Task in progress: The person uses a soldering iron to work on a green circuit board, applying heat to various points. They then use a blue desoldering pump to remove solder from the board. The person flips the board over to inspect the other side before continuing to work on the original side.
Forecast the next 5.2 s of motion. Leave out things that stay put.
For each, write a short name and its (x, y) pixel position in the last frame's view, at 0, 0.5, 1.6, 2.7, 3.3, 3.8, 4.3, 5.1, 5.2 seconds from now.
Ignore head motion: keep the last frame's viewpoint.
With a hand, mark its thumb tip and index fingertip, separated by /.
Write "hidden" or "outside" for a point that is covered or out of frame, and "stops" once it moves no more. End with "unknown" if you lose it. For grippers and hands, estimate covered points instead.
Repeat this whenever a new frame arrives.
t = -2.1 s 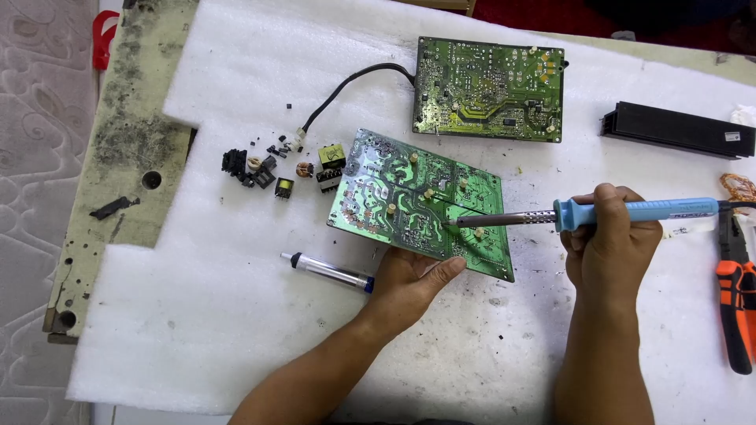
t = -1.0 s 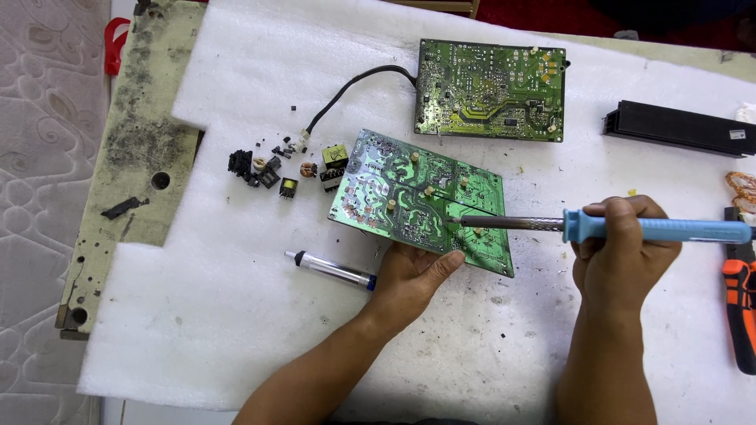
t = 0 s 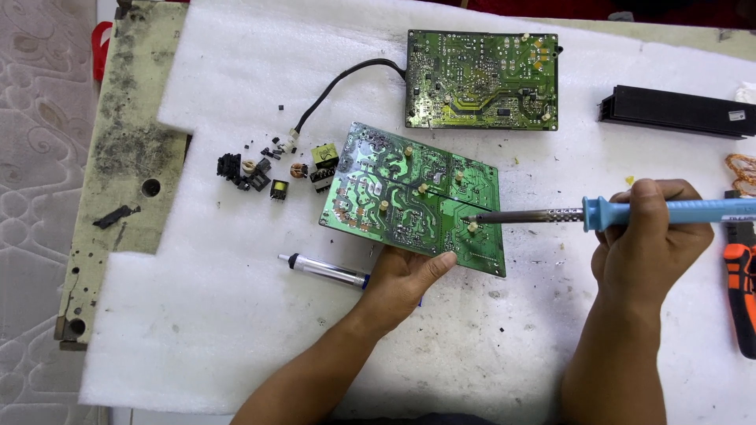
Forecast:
blue-handled soldering iron: (613, 214) (597, 144) (576, 146) (565, 143) (568, 143) (578, 146) (591, 141) (556, 145) (557, 145)
right hand: (644, 182)/(636, 204) (602, 106)/(596, 136) (581, 107)/(574, 136) (555, 111)/(565, 133) (562, 109)/(568, 133) (572, 112)/(579, 134) (601, 98)/(589, 131) (562, 106)/(552, 141) (564, 105)/(552, 139)

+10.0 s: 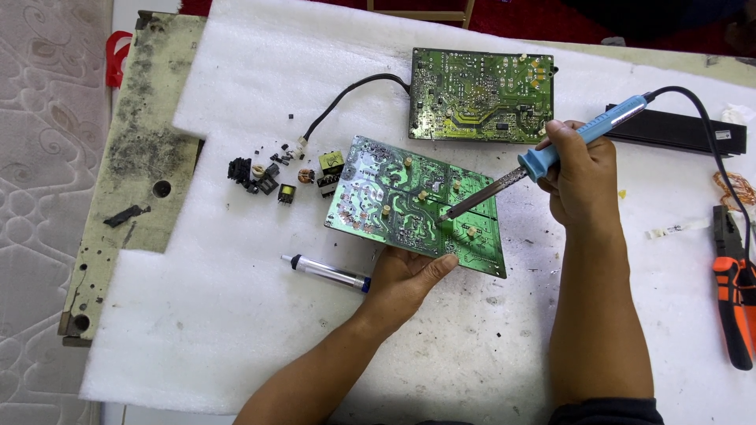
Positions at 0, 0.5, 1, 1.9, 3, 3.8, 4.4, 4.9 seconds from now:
blue-handled soldering iron: (548, 156) (546, 155) (556, 164) (608, 213) (600, 207) (599, 210) (594, 218) (608, 203)
right hand: (552, 123)/(538, 147) (544, 125)/(542, 154) (552, 136)/(553, 159) (640, 176)/(622, 200) (628, 173)/(607, 196) (623, 176)/(603, 199) (611, 194)/(597, 211) (638, 169)/(617, 192)

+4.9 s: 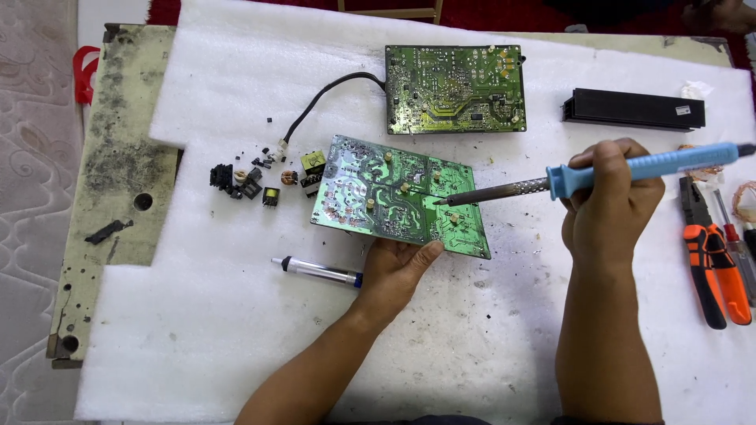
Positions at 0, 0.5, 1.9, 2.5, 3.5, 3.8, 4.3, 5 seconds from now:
blue-handled soldering iron: (579, 179) (531, 145) (528, 148) (535, 164) (553, 150) (553, 150) (553, 154) (534, 150)
right hand: (603, 145)/(587, 168) (542, 108)/(527, 138) (538, 113)/(521, 140) (542, 136)/(535, 157) (561, 114)/(546, 139) (560, 114)/(545, 141) (556, 123)/(548, 145) (543, 116)/(529, 142)

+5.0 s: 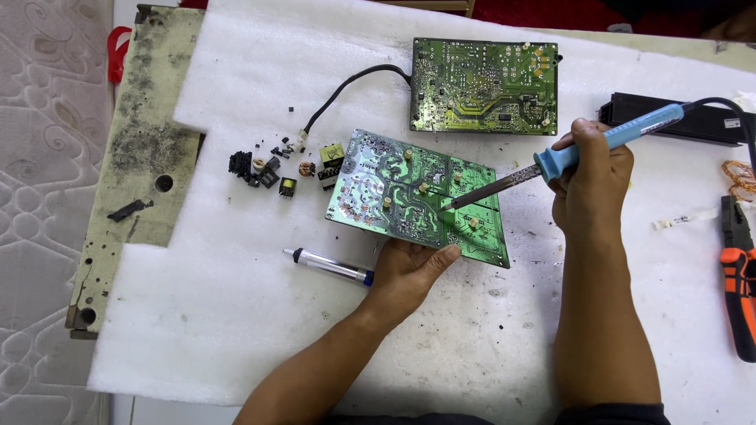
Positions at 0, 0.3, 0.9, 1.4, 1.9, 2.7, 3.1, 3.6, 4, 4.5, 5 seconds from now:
blue-handled soldering iron: (566, 158) (563, 160) (562, 162) (566, 180) (569, 178) (570, 174) (570, 174) (570, 175) (570, 176) (570, 182) (564, 184)
right hand: (579, 123)/(560, 149) (576, 124)/(559, 152) (570, 131)/(558, 154) (576, 153)/(567, 172) (586, 145)/(572, 167) (586, 138)/(568, 162) (586, 139)/(568, 161) (588, 141)/(572, 164) (588, 142)/(573, 164) (583, 151)/(572, 172) (576, 156)/(565, 173)

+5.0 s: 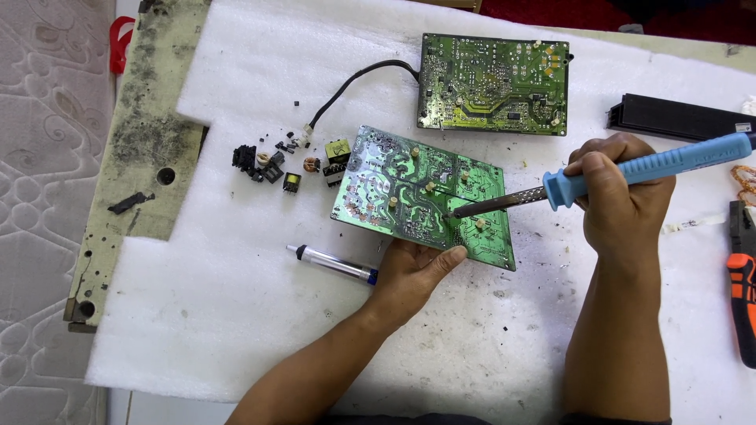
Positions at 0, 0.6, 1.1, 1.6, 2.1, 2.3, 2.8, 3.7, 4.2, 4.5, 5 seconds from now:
green circuit board with beige standoffs: (424, 196) (424, 197) (424, 197) (424, 197) (423, 195) (423, 196) (425, 194) (425, 196) (425, 197) (424, 199) (410, 187)
blue-handled soldering iron: (575, 185) (613, 182) (603, 182) (602, 183) (602, 187) (603, 190) (606, 198) (586, 175) (586, 180) (579, 169) (514, 214)
left hand: (461, 251)/(453, 221) (464, 251)/(454, 220) (462, 250)/(456, 221) (463, 251)/(455, 221) (460, 253)/(450, 219) (461, 251)/(451, 217) (463, 249)/(448, 219) (466, 251)/(452, 222) (465, 253)/(451, 235) (460, 253)/(444, 220) (443, 229)/(430, 216)
right hand: (588, 157)/(576, 174) (638, 143)/(616, 168) (626, 145)/(603, 168) (624, 147)/(607, 170) (621, 159)/(603, 176) (621, 163)/(605, 182) (623, 171)/(610, 188) (606, 142)/(585, 163) (607, 143)/(587, 167) (564, 174)/(585, 152) (498, 215)/(522, 197)

